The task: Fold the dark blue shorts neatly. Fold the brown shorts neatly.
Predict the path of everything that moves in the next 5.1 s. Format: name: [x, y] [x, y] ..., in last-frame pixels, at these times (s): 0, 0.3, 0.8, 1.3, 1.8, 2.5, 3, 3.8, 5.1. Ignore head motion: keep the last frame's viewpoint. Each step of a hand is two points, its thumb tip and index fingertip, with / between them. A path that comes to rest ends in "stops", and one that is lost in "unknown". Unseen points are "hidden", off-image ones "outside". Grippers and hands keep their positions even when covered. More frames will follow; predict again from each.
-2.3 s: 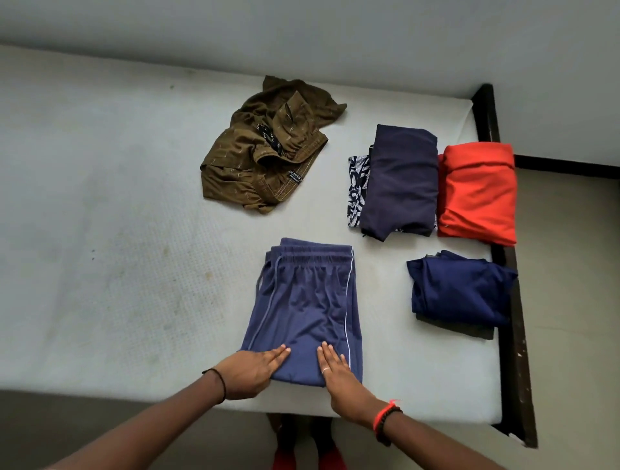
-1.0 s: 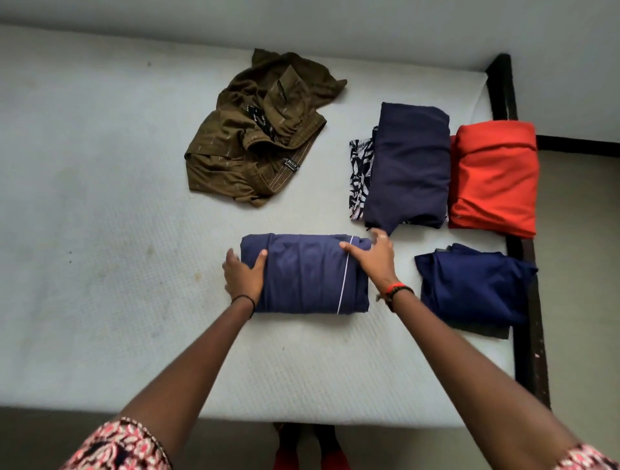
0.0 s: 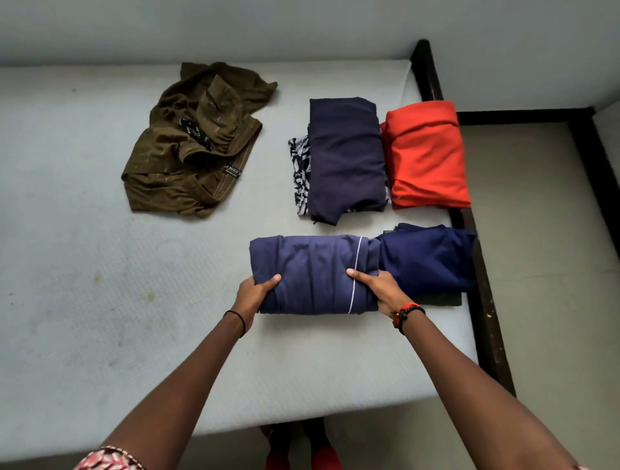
brown patterned shorts: [197, 141] [197, 141] [197, 141] [197, 141] [192, 136] [188, 131] [183, 151] outside outside
left hand: [279, 276]/[274, 278] [280, 280]/[271, 282] [255, 275]/[248, 271] [186, 229]/[196, 230] [171, 192]/[181, 183] [178, 201]/[183, 184] [161, 87]/[153, 74] unknown
right hand: [346, 272]/[352, 274] [347, 270]/[357, 271] [361, 267]/[361, 259] [269, 225]/[269, 222] [199, 188]/[201, 183] [178, 198]/[181, 202] [159, 71]/[166, 67] unknown

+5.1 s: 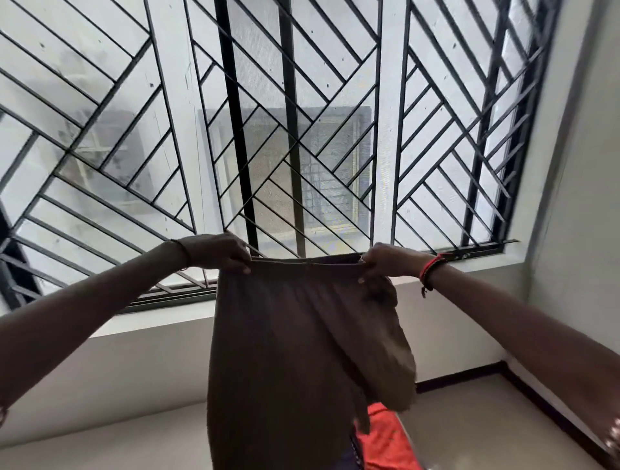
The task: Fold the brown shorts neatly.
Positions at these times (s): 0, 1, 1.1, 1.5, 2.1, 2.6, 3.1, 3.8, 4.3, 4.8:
brown patterned shorts: [300, 354] [319, 304] [320, 308] [316, 307] [320, 314] [331, 377] [339, 336] [334, 380] [344, 367] [325, 381]
left hand: [255, 273]/[247, 272] [268, 224]/[276, 206] [268, 226]/[270, 208] [254, 234]/[255, 225] [239, 228]/[247, 227] [262, 253]/[257, 261] [316, 272]/[314, 271] [323, 250]/[342, 274] [327, 301]/[321, 261] [317, 292]/[307, 291]
right hand: [359, 283]/[365, 274] [377, 239]/[383, 226] [378, 240]/[384, 226] [368, 236]/[381, 227] [392, 238]/[382, 233] [375, 263]/[383, 266] [337, 267]/[349, 276] [330, 254]/[332, 277] [333, 269]/[333, 282] [357, 267]/[348, 274]

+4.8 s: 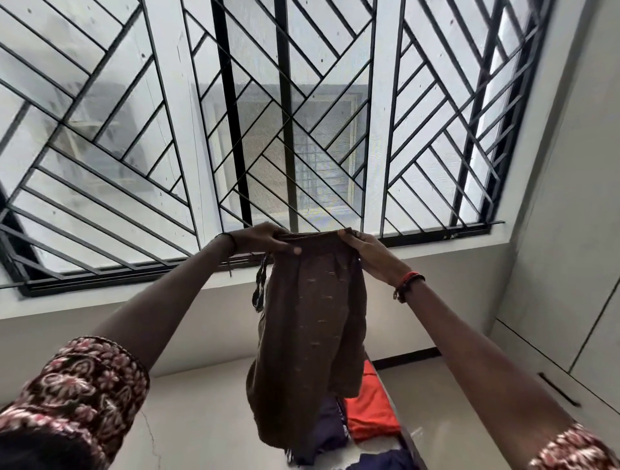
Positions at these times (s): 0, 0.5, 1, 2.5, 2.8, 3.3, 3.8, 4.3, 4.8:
brown patterned shorts: [308, 334] [301, 334] [281, 357] [229, 458] [223, 469] [224, 456] [223, 450] [226, 453] outside
left hand: [302, 255]/[292, 255] [294, 261]/[286, 267] [259, 309]/[255, 310] outside outside outside outside outside outside
right hand: [339, 234]/[330, 239] [315, 274]/[319, 263] [285, 305]/[295, 293] outside outside outside outside outside outside

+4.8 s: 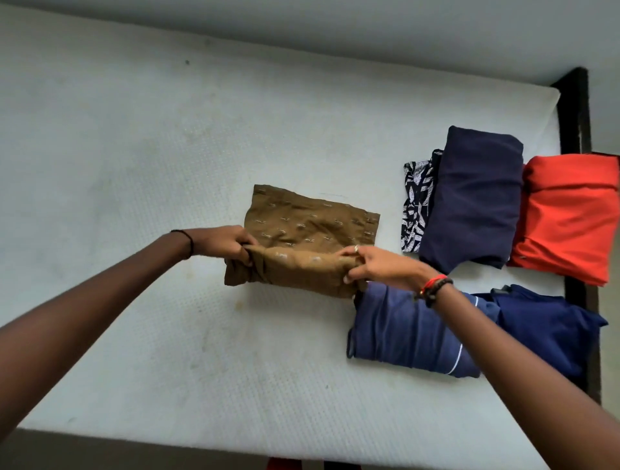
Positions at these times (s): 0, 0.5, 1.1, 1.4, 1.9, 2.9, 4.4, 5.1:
blue shorts with white piping: [418, 331] [418, 331] [418, 331] [418, 331] [418, 331] [418, 331] [402, 378] outside
brown patterned shorts: [303, 244] [308, 230] [311, 229] [311, 229] [308, 231] [432, 324] [415, 331] outside
left hand: [248, 263]/[251, 266] [256, 175]/[267, 177] [304, 232]/[297, 214] [309, 225]/[300, 201] [275, 218]/[266, 217] [388, 312]/[377, 297] [375, 319]/[377, 311] outside/[576, 288]
right hand: [346, 282]/[330, 265] [365, 221]/[360, 213] [318, 228]/[328, 202] [320, 221]/[339, 192] [337, 227]/[355, 237] [482, 326]/[486, 322] [455, 346]/[441, 338] outside

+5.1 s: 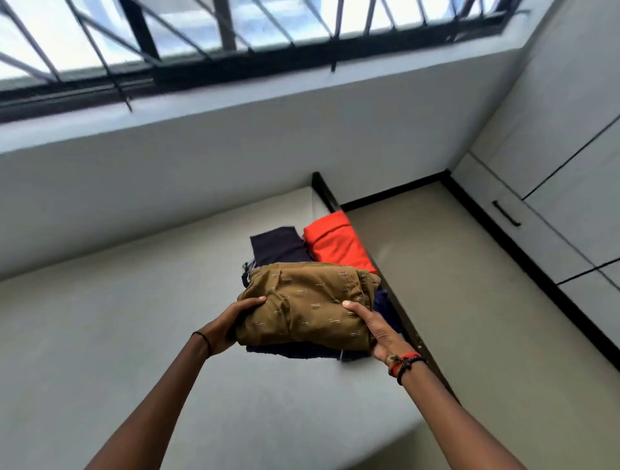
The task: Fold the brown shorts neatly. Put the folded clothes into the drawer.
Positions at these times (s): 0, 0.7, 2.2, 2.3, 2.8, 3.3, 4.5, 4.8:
blue shorts with white piping: [305, 350] [418, 305] outside outside outside outside outside outside
brown patterned shorts: [307, 305] [467, 263] outside outside outside outside outside outside
left hand: [271, 300]/[268, 298] [351, 238]/[403, 256] outside outside outside outside outside outside
right hand: [338, 303]/[340, 305] [515, 298]/[496, 302] outside outside outside outside outside outside

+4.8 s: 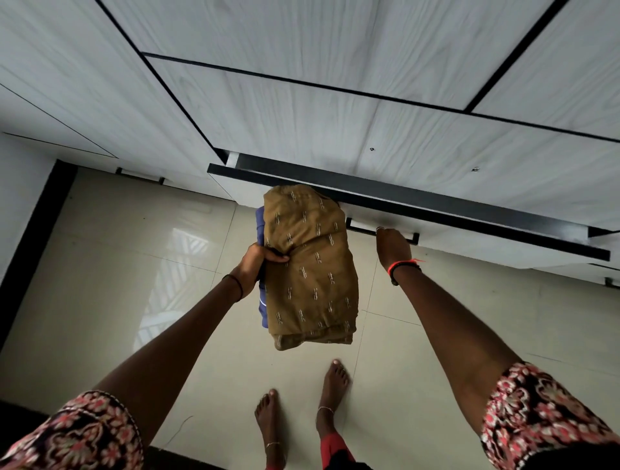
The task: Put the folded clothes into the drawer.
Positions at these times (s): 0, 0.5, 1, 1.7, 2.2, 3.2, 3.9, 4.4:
blue shorts with white piping: [263, 286] [236, 254] [201, 239] [203, 277] [215, 311] [213, 338] [253, 248] hidden
brown patterned shorts: [310, 266] [292, 306] [275, 264] [267, 297] [278, 325] [274, 379] [287, 302] [286, 237]
wardrobe drawer with black handle: [387, 213] [385, 243] [390, 265] [375, 275] [371, 297] [375, 303] stops
left hand: [291, 259]/[284, 239] [265, 297]/[275, 273] [248, 260]/[250, 247] [238, 298]/[253, 274] [249, 327]/[264, 311] [245, 362]/[259, 349] [271, 286]/[268, 263] [270, 216]/[263, 207]
right hand: [389, 239]/[383, 233] [376, 291]/[372, 285] [358, 357]/[354, 355] [338, 421]/[340, 408] [352, 438]/[345, 423] [352, 390]/[339, 394] [300, 305]/[302, 294] [295, 236]/[295, 233]

